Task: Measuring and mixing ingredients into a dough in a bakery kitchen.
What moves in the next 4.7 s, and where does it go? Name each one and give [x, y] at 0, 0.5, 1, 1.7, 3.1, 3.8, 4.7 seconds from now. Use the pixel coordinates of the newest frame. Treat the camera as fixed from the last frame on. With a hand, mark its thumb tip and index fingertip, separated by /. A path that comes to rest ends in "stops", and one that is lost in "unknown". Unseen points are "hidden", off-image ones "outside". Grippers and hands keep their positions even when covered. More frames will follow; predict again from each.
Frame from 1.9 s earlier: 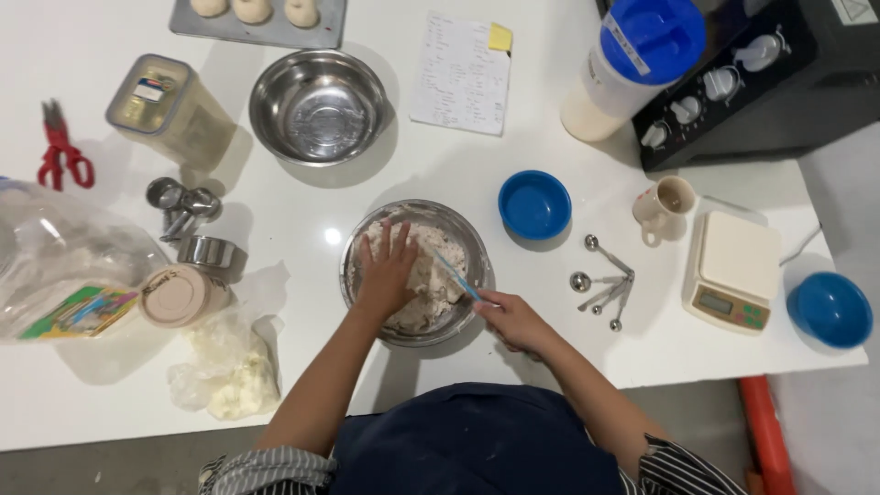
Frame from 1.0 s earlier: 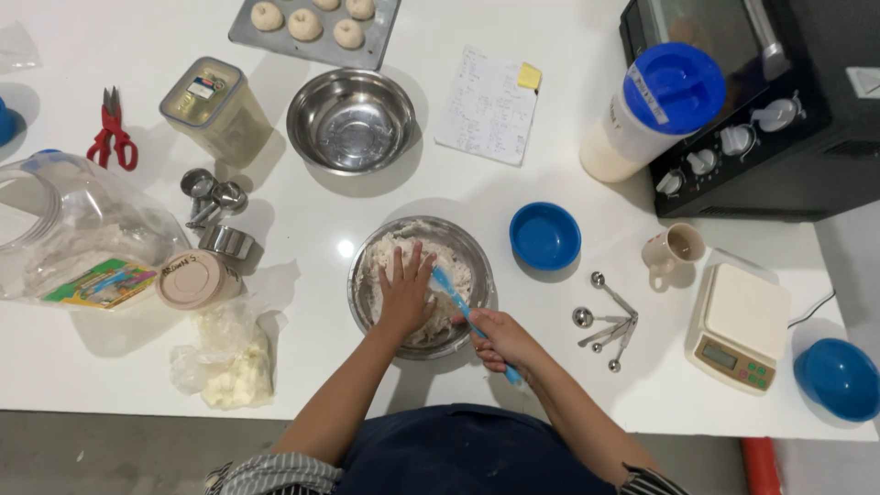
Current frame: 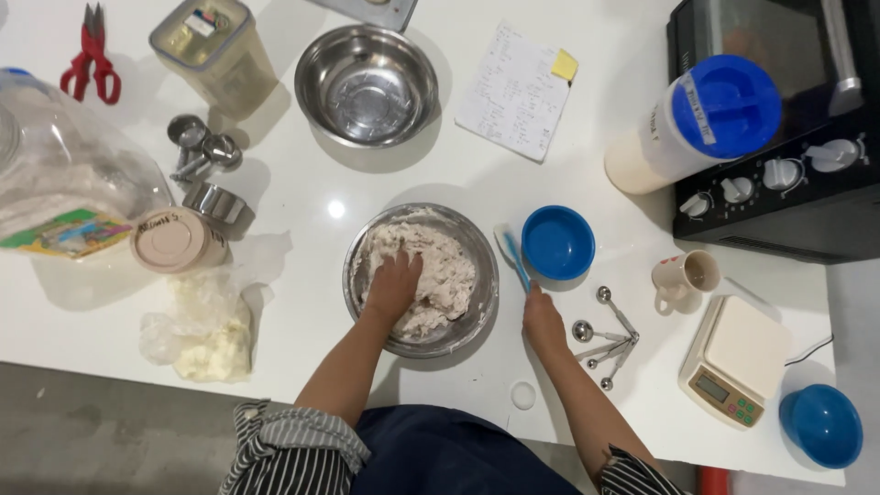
sticky dough mass: [428, 279] [416, 276] [421, 284] [420, 276] [417, 295] [420, 289] [414, 297]
left hand: [413, 292]/[416, 260] [414, 304]/[438, 258] [404, 276]/[410, 256] [410, 310]/[426, 241] [391, 300]/[406, 267] [395, 303]/[408, 273] [397, 293]/[399, 285]
right hand: [529, 300]/[534, 284] [441, 287]/[444, 248] [436, 294]/[433, 261] [424, 310]/[428, 270] [434, 316]/[437, 290] [440, 341]/[434, 292] [427, 311]/[414, 257]

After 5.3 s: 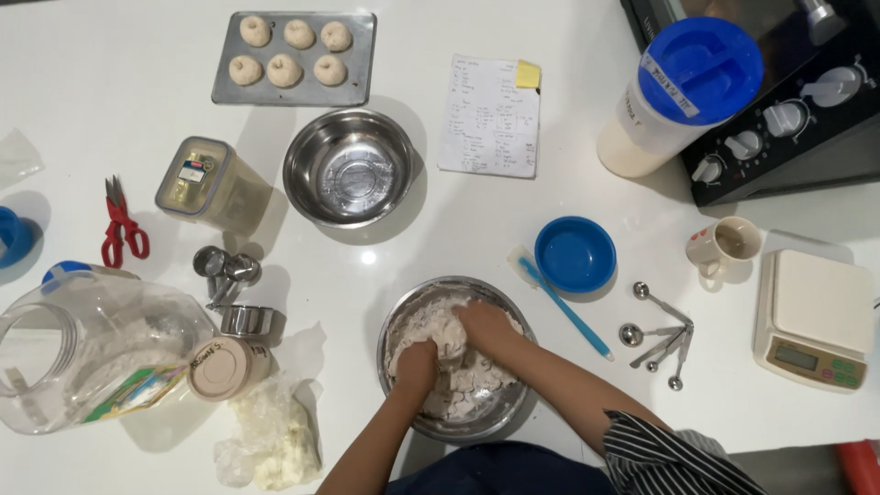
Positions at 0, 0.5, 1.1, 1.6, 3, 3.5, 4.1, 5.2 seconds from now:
sticky dough mass: [452, 351] [456, 353] [455, 354] [449, 350] [452, 338] [462, 325] [469, 314] [457, 319]
steel mixing bowl with dough: [457, 357] [457, 357] [457, 357] [457, 357] [457, 357] [464, 339] [450, 321] [454, 319]
left hand: [429, 358]/[429, 357] [433, 360]/[436, 356] [442, 404]/[440, 356] [426, 351]/[425, 326] [425, 368]/[407, 328] [440, 306]/[444, 312] [448, 297]/[448, 304] [436, 314]/[418, 308]
right hand: [470, 330]/[456, 314] [484, 375]/[463, 338] [497, 405]/[467, 359] [473, 333]/[452, 313] [485, 338]/[502, 321] [470, 291]/[454, 302] [480, 293]/[472, 289] [467, 295]/[473, 274]

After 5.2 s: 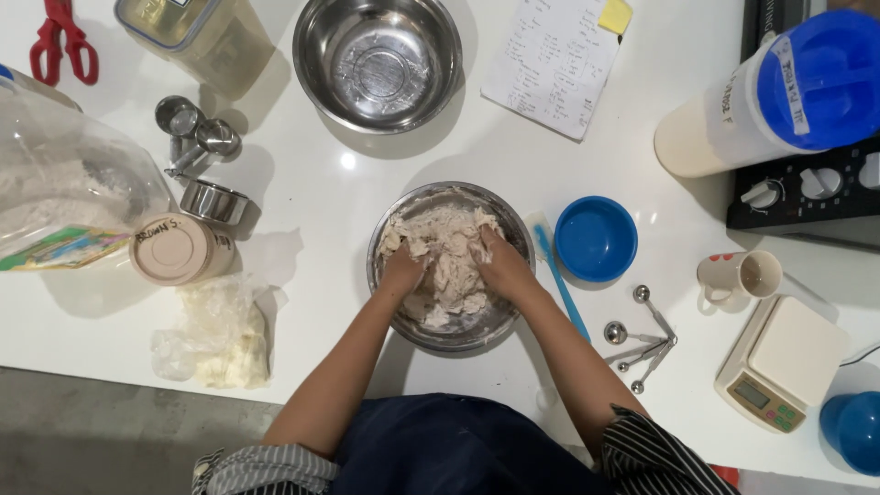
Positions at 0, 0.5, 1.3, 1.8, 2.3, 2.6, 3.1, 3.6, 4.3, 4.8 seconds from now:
sticky dough mass: [450, 265] [436, 236] [443, 230] [451, 249] [443, 244] [436, 243] [444, 256] [459, 267] [447, 259] [448, 269]
steel mixing bowl with dough: [450, 267] [439, 242] [437, 240] [439, 243] [435, 244] [437, 246] [446, 262] [453, 269] [450, 265] [445, 267]
left hand: [428, 253]/[409, 240] [427, 205]/[417, 204] [439, 228]/[434, 207] [410, 262]/[424, 254] [403, 271]/[411, 239] [404, 261]/[402, 254] [431, 286]/[425, 273] [456, 257]/[454, 252] [458, 323]/[454, 284] [423, 284]/[430, 232]
right hand: [472, 247]/[483, 225] [452, 189]/[445, 197] [459, 221]/[467, 206] [489, 287]/[478, 256] [484, 282]/[482, 256] [468, 288]/[461, 231] [461, 293]/[482, 248] [482, 312]/[480, 276] [490, 258]/[489, 238] [477, 252]/[469, 238]

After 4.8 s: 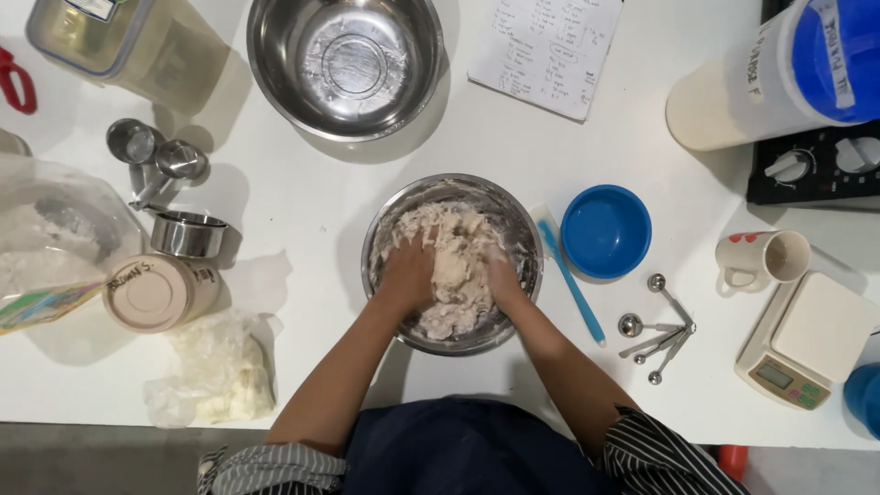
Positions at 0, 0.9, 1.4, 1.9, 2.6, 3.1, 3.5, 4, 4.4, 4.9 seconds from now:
sticky dough mass: [454, 265] [466, 259] [461, 276] [460, 281] [476, 265] [465, 275] [472, 288] [479, 323] [474, 301] [472, 298]
left hand: [429, 285]/[432, 229] [462, 248]/[458, 237] [447, 268]/[431, 241] [437, 254]/[422, 261] [485, 254]/[465, 234] [448, 246]/[448, 242] [446, 315]/[452, 264] [445, 323]/[466, 279] [485, 312]/[481, 265] [460, 296]/[451, 257]
right hand: [484, 245]/[474, 229] [481, 249]/[480, 232] [499, 250]/[485, 252] [502, 271]/[480, 270] [491, 245]/[481, 233] [487, 248]/[485, 234] [495, 319]/[492, 282] [521, 337]/[499, 288] [541, 264]/[484, 279] [544, 256]/[492, 261]

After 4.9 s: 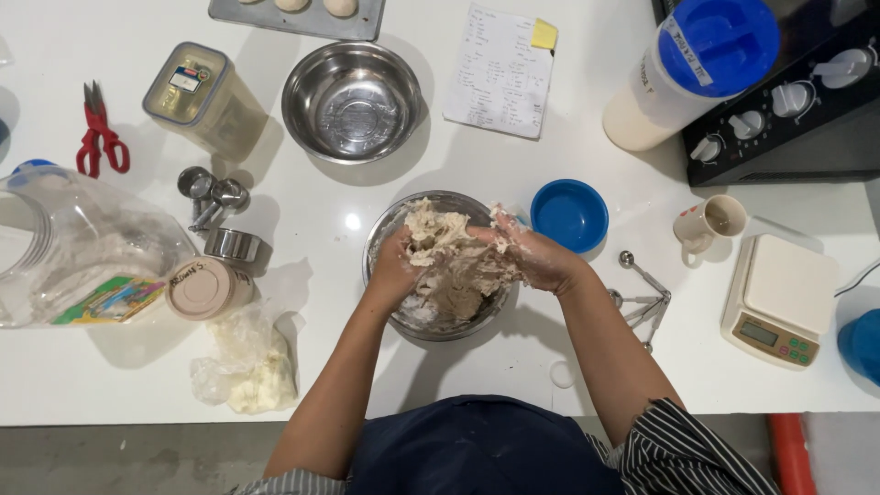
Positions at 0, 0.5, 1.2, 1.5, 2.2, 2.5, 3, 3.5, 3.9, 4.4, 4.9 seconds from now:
blue silicone spatula: [541, 246] [541, 246] [541, 246] [541, 246] [541, 246] [541, 246] [547, 261] [521, 253] [477, 234] [504, 226] [504, 226]
sticky dough mass: [452, 261] [448, 265] [451, 269] [447, 268] [436, 272] [442, 269] [431, 275] [435, 269] [432, 270] stops
steel mixing bowl with dough: [440, 265] [440, 265] [440, 265] [440, 265] [435, 265] [436, 264] [422, 272] [426, 263] [422, 265] stops
left hand: [442, 259]/[432, 231] [461, 271]/[446, 250] [456, 272]/[444, 250] [440, 268]/[423, 256] [439, 306]/[444, 283] [436, 285]/[447, 265] [425, 308]/[442, 280] [395, 283]/[412, 256] [407, 302]/[410, 269] [404, 305]/[405, 274] [408, 313]/[415, 281]
right hand: [500, 211]/[466, 233] [498, 218]/[468, 207] [517, 209]/[477, 191] [495, 231]/[476, 210] [543, 271]/[543, 247] [530, 263]/[526, 245] [548, 289]/[552, 266] [517, 286]/[527, 278] [489, 281]/[497, 248] [560, 287]/[550, 270] [513, 308]/[505, 293]

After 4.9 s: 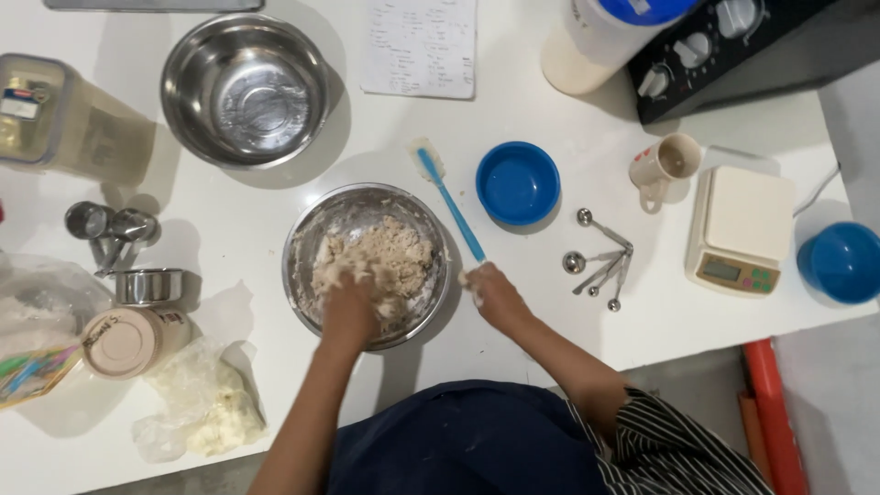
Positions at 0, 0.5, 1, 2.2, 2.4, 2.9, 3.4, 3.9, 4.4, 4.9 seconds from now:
blue silicone spatula: [450, 202] [448, 200] [435, 202] [435, 202] [435, 202] [435, 202] [435, 202] [453, 197] [485, 203] [492, 267]
left hand: [365, 315]/[367, 279] [385, 302]/[380, 269] [363, 303]/[347, 264] [369, 265]/[364, 252] [371, 274]/[363, 251] [393, 279]/[369, 261] [364, 275]/[362, 265] [384, 313]/[377, 281] [358, 295]/[346, 255] [390, 318]/[367, 274]
right hand: [474, 288]/[464, 274] [449, 192]/[446, 182] [397, 302]/[373, 268] [411, 215]/[383, 216] [414, 212]/[391, 202] [420, 210]/[377, 190] [412, 235]/[396, 236] [466, 234]/[466, 212] [509, 243]/[506, 205] [525, 292]/[502, 258]

